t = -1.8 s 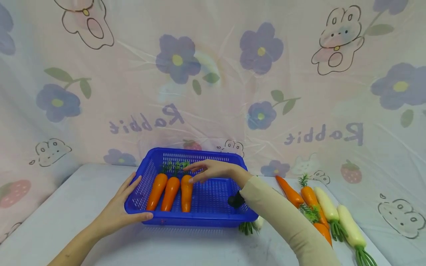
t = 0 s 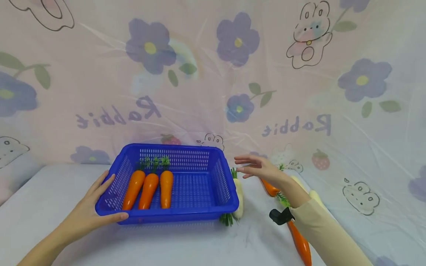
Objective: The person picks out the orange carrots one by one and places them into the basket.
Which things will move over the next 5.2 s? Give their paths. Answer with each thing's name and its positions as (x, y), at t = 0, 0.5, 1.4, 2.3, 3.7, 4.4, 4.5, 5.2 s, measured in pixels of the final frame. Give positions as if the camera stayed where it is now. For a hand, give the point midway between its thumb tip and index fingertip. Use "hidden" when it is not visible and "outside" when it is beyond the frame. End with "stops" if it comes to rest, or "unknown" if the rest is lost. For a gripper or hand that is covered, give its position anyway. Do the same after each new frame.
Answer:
orange carrot with green top: (269, 186) (269, 186) (268, 180) (261, 177) (262, 198) (262, 193) (263, 190) (257, 182)
right hand: (240, 165) (253, 168) (271, 182) (265, 179) (260, 187) (260, 180) (259, 177) (254, 168)

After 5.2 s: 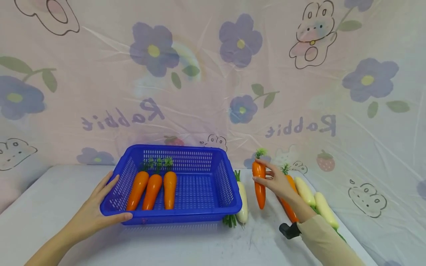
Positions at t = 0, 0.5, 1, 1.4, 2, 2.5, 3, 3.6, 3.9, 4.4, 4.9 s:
orange carrot with green top: (260, 183) (254, 166) (236, 152) (220, 150) (204, 154) (197, 161) (190, 175) (190, 186) (189, 187) (183, 190) (180, 191)
right hand: (257, 169) (252, 151) (233, 137) (217, 135) (199, 141) (192, 149) (183, 163) (183, 178) (182, 179) (183, 182) (182, 184)

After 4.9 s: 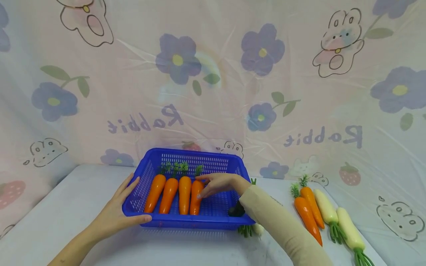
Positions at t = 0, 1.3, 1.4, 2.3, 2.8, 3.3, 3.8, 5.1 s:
right hand: (198, 189) (215, 171) (217, 170) (246, 173) (259, 180) (271, 184) (285, 189) (296, 207)

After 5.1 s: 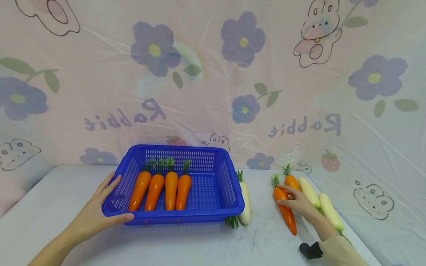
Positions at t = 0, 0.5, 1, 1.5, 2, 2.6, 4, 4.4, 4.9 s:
orange carrot with green top: (285, 208) (277, 210) (270, 209) (268, 202) (271, 191) (261, 175) (216, 158) (206, 160) (200, 167)
right hand: (281, 195) (274, 195) (268, 194) (268, 185) (269, 175) (261, 158) (215, 142) (204, 146) (196, 154)

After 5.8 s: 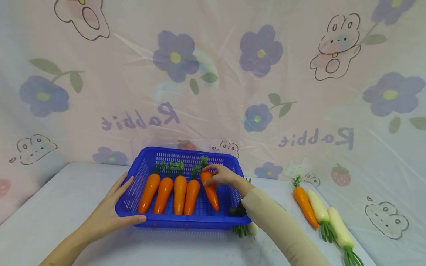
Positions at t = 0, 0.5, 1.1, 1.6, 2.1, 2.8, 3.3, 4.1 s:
right hand: (204, 180) (203, 186) (203, 186) (210, 174) (223, 166) (249, 171) (260, 179) (278, 189)

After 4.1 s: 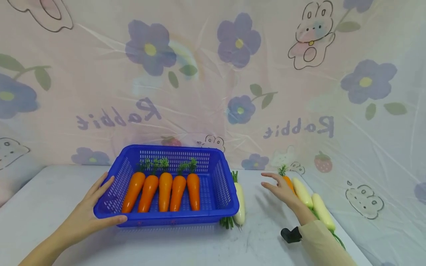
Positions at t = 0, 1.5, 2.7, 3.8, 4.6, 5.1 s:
lighter orange carrot with green top: (290, 188) (278, 194) (267, 191) (259, 175) (238, 167) (225, 165)
right hand: (264, 179) (274, 185) (263, 183) (255, 166) (235, 157) (221, 158)

